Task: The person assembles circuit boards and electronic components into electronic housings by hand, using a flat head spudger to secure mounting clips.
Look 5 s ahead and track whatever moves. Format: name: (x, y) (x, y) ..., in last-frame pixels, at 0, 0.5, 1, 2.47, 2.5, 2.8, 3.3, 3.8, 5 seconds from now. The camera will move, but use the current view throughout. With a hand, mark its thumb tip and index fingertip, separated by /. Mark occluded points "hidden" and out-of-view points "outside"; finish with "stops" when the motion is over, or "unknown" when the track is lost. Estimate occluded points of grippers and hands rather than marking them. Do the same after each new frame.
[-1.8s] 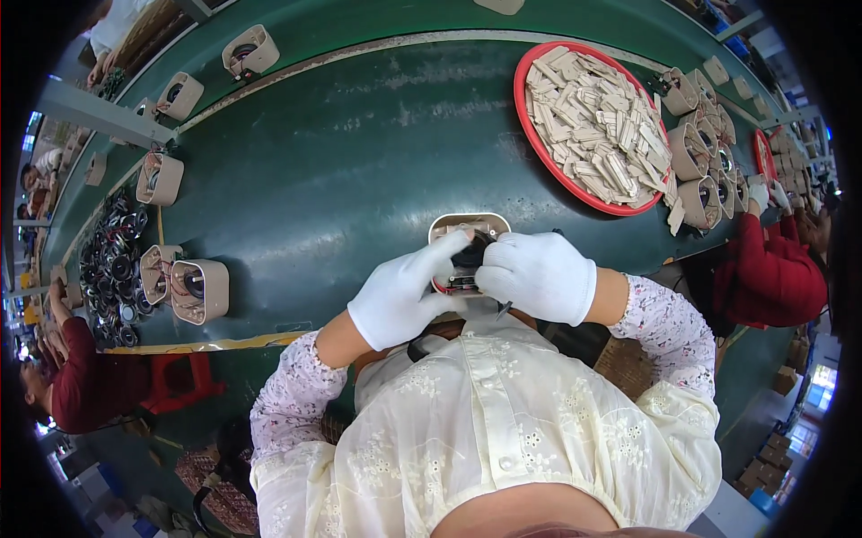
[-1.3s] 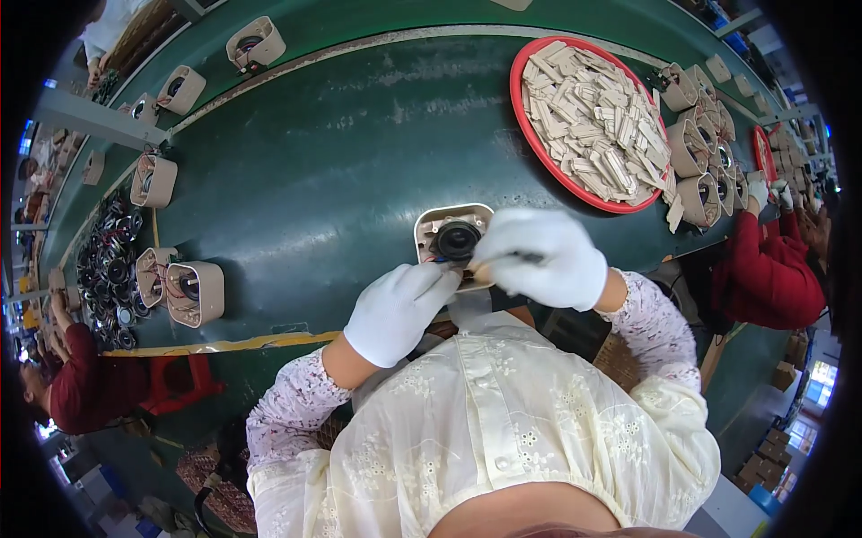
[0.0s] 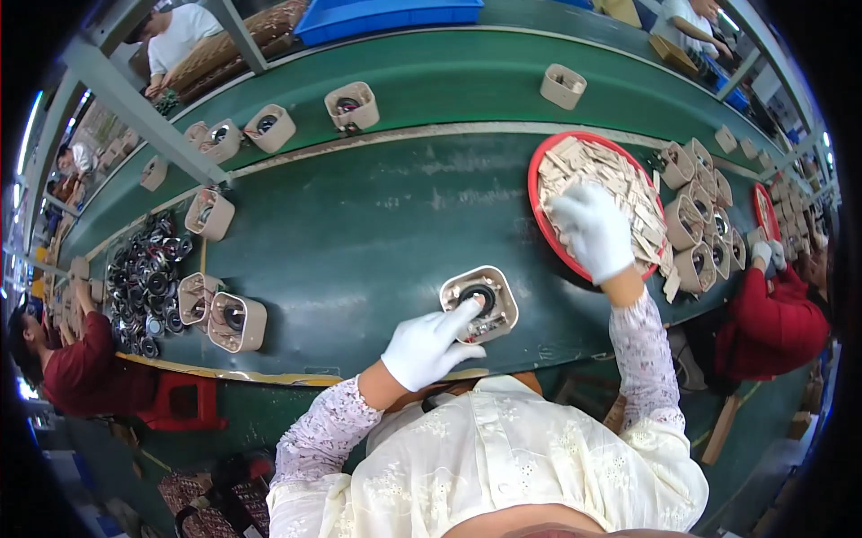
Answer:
beige speaker housing with wired circuit board: (480, 303) (463, 317) (469, 307) (548, 72) stops
beige speaker housing with wired circuit board: (352, 106) (352, 106) (352, 106) (507, 220) (527, 234) (515, 266) (520, 275) (525, 284) (521, 284)
thin metal spudger: hidden hidden hidden (565, 258) (557, 262) hidden hidden hidden (504, 339)
left hand: (480, 352)/(477, 299) (482, 348)/(476, 291) (476, 349)/(491, 331) (441, 234)/(461, 231) (443, 256)/(466, 250) (443, 301)/(445, 280) (458, 316)/(470, 288) (438, 304)/(444, 293) (467, 325)/(487, 300)
right hand: (561, 227)/(551, 214) (500, 328)/(492, 323) (491, 322)/(482, 314) (543, 237)/(533, 220) (534, 240)/(523, 223) (503, 259)/(500, 239) (502, 260)/(499, 240) (528, 266)/(512, 248) (511, 326)/(514, 319)

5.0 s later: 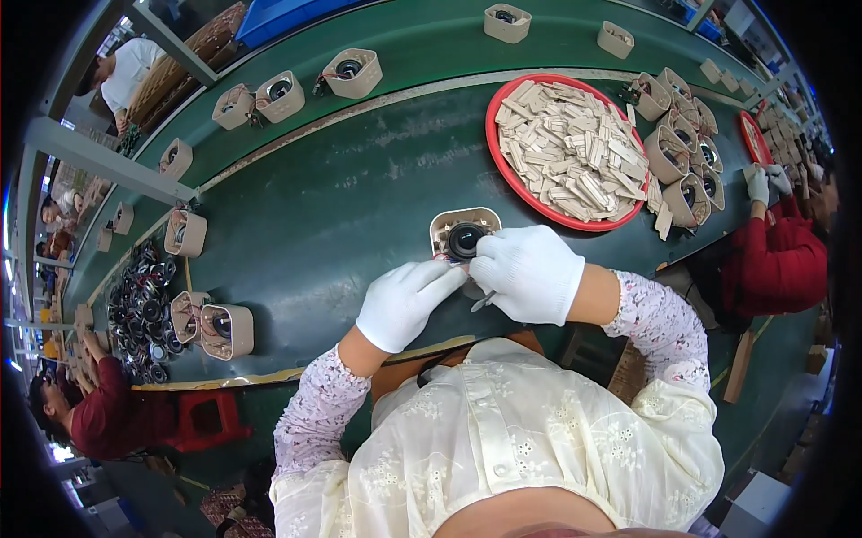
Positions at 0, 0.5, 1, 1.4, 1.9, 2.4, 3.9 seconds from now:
beige speaker housing with wired circuit board: (465, 243) (479, 240) (472, 254) (467, 251) (475, 236) (469, 241) (436, 250)
thin metal spudger: (482, 301) (486, 300) (484, 304) (543, 234) (503, 260) hidden hidden
left hand: (444, 293)/(459, 263) (443, 296)/(467, 277) (465, 300)/(459, 253) (452, 300)/(471, 280) (460, 303)/(467, 284) (459, 304)/(459, 256) (451, 301)/(449, 253)
right hand: (487, 287)/(489, 279) (497, 281)/(492, 278) (495, 288)/(492, 285) (488, 245)/(476, 248) (468, 254)/(450, 261) (541, 161)/(543, 156) (467, 273)/(456, 268)

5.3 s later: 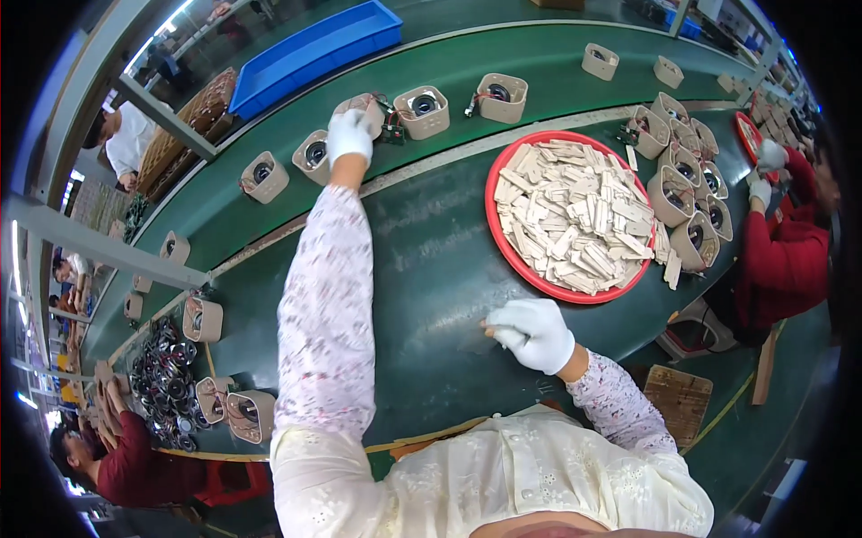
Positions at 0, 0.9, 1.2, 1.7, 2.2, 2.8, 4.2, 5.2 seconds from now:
beige speaker housing with blue battery: (360, 116) (438, 411) (418, 432) (387, 430) (374, 439) (395, 429) (400, 412) (394, 403)
thin metal spudger: hidden (448, 334) (459, 354) (478, 385) stops
left hand: (361, 125)/(360, 122) (436, 394)/(466, 388) (385, 348)/(424, 331) (418, 372)/(410, 361) (444, 382)/(440, 364) (448, 384)/(448, 348) (442, 398)/(456, 380) (441, 404)/(456, 386)
right hand: (487, 335)/(485, 330) (434, 313)/(422, 302) (454, 302)/(439, 290) (470, 377)/(474, 367) (474, 375)/(474, 368) (483, 370)/(477, 367) (479, 382)/(475, 376) (485, 384)/(482, 380)

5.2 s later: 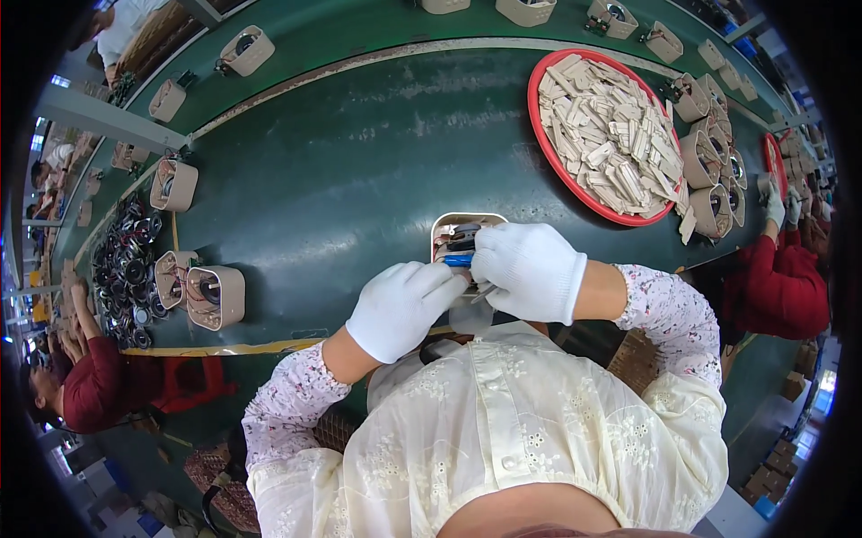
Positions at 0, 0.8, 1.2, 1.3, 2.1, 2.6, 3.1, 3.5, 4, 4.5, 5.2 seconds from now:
beige speaker housing with blue battery: (466, 250) (474, 263) (474, 262) (478, 262) (488, 261) (489, 261) (490, 257) (414, 222) (433, 237) (451, 245) (444, 223)
thin metal spudger: (482, 293) (504, 321) (503, 313) (506, 317) (504, 322) (558, 282) (580, 291) (636, 228) (540, 240) (473, 288) (515, 275)
left hand: (439, 301)/(461, 281) (457, 314)/(468, 247) (448, 311)/(466, 292) (448, 313)/(468, 292) (458, 314)/(469, 303) (468, 317)/(484, 291) (466, 320)/(484, 294) (370, 233)/(388, 237) (410, 286)/(427, 264) (446, 297)/(439, 230) (452, 264)/(449, 255)
right hand: (492, 285)/(489, 280) (498, 305)/(493, 297) (497, 299)/(500, 290) (499, 301)/(501, 292) (506, 301)/(509, 294) (561, 244)/(523, 254) (535, 278)/(510, 280) (604, 201)/(580, 205) (512, 243)/(500, 234) (480, 274)/(475, 269) (500, 269)/(484, 255)

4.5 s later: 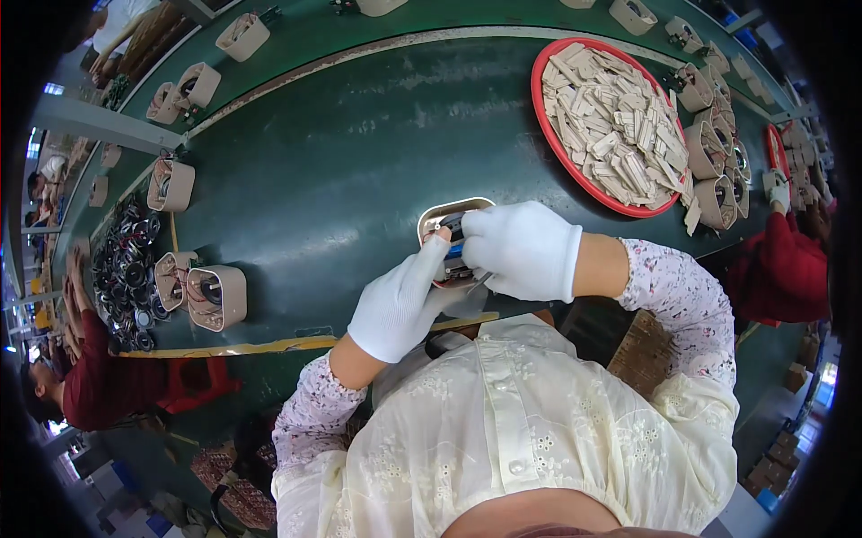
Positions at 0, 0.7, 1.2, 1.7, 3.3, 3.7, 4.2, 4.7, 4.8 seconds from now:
beige speaker housing with blue battery: (455, 238) (448, 215) (430, 212) (428, 217) (135, 215) (104, 266) hidden hidden hidden
beige speaker housing with blue battery: (242, 36) (242, 36) (242, 36) (242, 36) (242, 36) (242, 36) (242, 36) outside outside
thin metal spudger: (478, 281) (521, 268) (509, 268) (498, 267) hidden hidden hidden (522, 206) (517, 209)
left hand: (450, 291)/(442, 223) (456, 257)/(453, 248) (428, 252)/(428, 240) (365, 214)/(380, 214) (192, 251)/(181, 242) (112, 269)/(108, 260) (104, 202)/(96, 190) outside outside
right hand: (485, 266)/(480, 262) (505, 262)/(489, 247) (489, 275)/(486, 271) (484, 264)/(479, 260) (536, 208)/(531, 210) (510, 217)/(507, 216) (488, 211)/(482, 206) (492, 218)/(482, 211) (493, 221)/(481, 214)

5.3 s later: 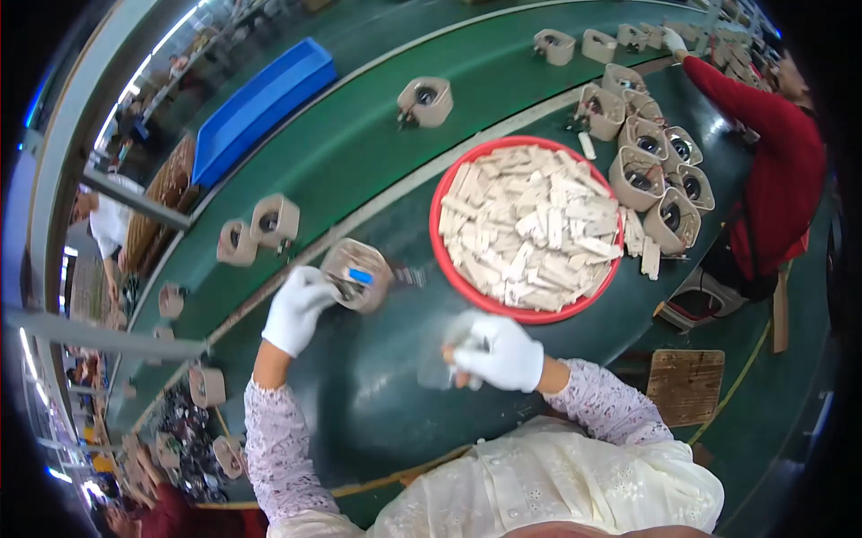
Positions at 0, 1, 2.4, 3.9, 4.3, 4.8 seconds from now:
beige speaker housing with blue battery: (356, 274) (358, 415) (368, 414) (386, 412) (392, 402) (378, 409)
thin metal spudger: (482, 344) (400, 376) hidden (437, 416) (442, 392) (454, 393)
left hand: (326, 300)/(332, 294) (405, 440)/(416, 426) (346, 420)/(363, 390) (412, 434)/(417, 413) (426, 426)/(430, 407) (423, 427)/(426, 407)
right hand: (449, 357)/(444, 349) (384, 360)/(370, 349) (443, 413)/(435, 406) (434, 414)/(432, 411) (404, 393)/(394, 398) (413, 401)/(405, 408)

